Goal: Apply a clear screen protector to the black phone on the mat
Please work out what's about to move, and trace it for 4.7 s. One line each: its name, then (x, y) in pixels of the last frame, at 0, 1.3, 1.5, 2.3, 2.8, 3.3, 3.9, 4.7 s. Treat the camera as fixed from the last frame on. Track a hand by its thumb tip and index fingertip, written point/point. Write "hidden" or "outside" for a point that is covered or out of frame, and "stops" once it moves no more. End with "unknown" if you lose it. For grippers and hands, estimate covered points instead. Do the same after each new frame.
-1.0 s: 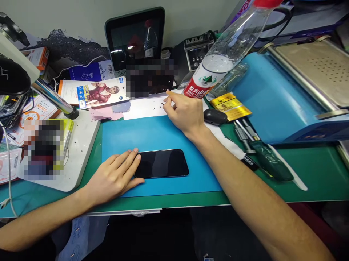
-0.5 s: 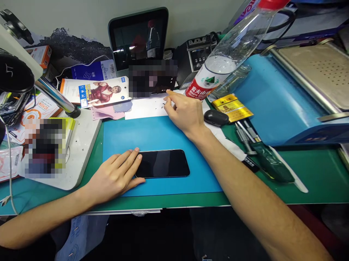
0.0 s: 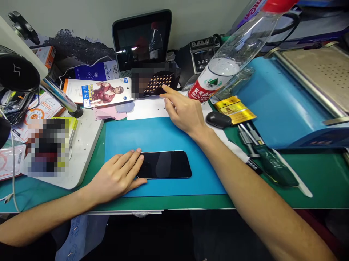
right hand: (167, 101)/(158, 97) (171, 102)/(159, 99) (170, 102)/(160, 98) (165, 106)/(153, 97) (165, 105)/(155, 97) (164, 106)/(155, 94) (161, 107)/(153, 97) (150, 111)/(137, 98)

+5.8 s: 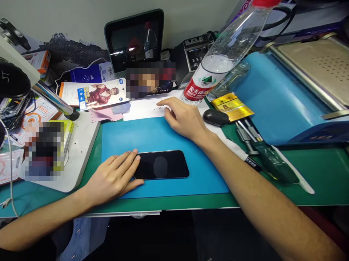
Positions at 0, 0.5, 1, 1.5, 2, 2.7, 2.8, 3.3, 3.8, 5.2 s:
left hand: (141, 180)/(144, 158) (143, 181)/(146, 159) (144, 182)/(144, 149) (144, 181)/(145, 149) (144, 180)/(143, 150) (144, 182)/(148, 162) stops
right hand: (167, 110)/(157, 105) (168, 108)/(160, 103) (138, 190)/(141, 160) (167, 184)/(170, 158) (180, 173)/(178, 147) (139, 109)/(135, 107) (138, 109)/(135, 106) (139, 109)/(134, 106) (142, 109)/(137, 109) (141, 110)/(138, 113)

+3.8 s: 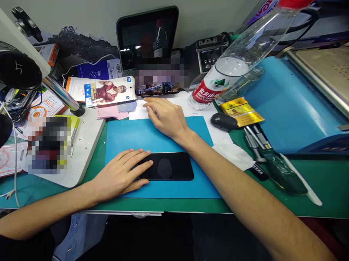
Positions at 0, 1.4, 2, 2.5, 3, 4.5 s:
right hand: (149, 108)/(143, 107) (148, 109)/(144, 111) (146, 109)/(142, 110) (182, 101)/(177, 98) (177, 102)/(171, 105) (163, 98)/(155, 101)

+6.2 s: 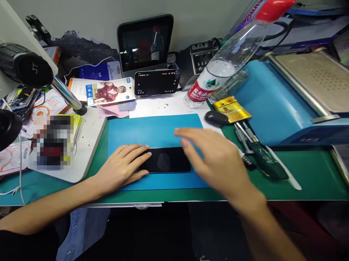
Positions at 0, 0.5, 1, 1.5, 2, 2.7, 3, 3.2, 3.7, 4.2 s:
white cleaning wipe: (240, 152) (226, 147) (190, 160) (187, 157) (181, 147) (166, 158) (184, 159) (158, 163) (170, 161) (215, 151)
left hand: (148, 173)/(150, 155) (149, 173)/(150, 145) (149, 173)/(149, 147) (150, 169)/(150, 143) (148, 169)/(148, 143) (150, 173)/(150, 146) (152, 176)/(150, 149) (152, 175)/(149, 149) (152, 175)/(149, 148) (143, 173)/(154, 160)
right hand: (184, 142)/(177, 134) (226, 154)/(224, 150) (179, 187)/(181, 167) (152, 183)/(166, 154) (160, 178)/(164, 155) (151, 188)/(159, 163) (177, 181)/(175, 161) (154, 191)/(151, 169) (169, 182)/(163, 165) (187, 168)/(186, 149)

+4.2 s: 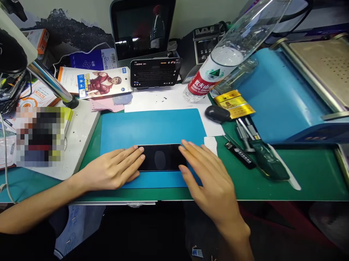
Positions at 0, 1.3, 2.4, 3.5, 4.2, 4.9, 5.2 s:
left hand: (136, 171)/(148, 158) (133, 171)/(152, 162) (135, 172)/(153, 163) (134, 170)/(145, 162) stops
right hand: (182, 166)/(182, 146) (175, 165)/(174, 146) (175, 165)/(174, 145) (175, 164)/(173, 147) (170, 167)/(176, 143) (166, 168)/(168, 140) (166, 167)/(167, 142)

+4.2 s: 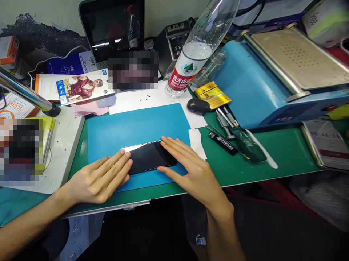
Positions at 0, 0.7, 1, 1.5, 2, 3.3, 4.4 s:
left hand: (124, 173)/(132, 164) (123, 173)/(131, 166) (123, 173)/(132, 166) (131, 182)/(127, 147) (137, 181)/(128, 147) (136, 176)/(129, 151) (135, 177)/(128, 151)
right hand: (159, 166)/(160, 141) (155, 167)/(153, 139) (155, 166)/(153, 141) (161, 169)/(164, 136) (159, 169)/(161, 138) (157, 168)/(156, 141) (158, 168)/(155, 142)

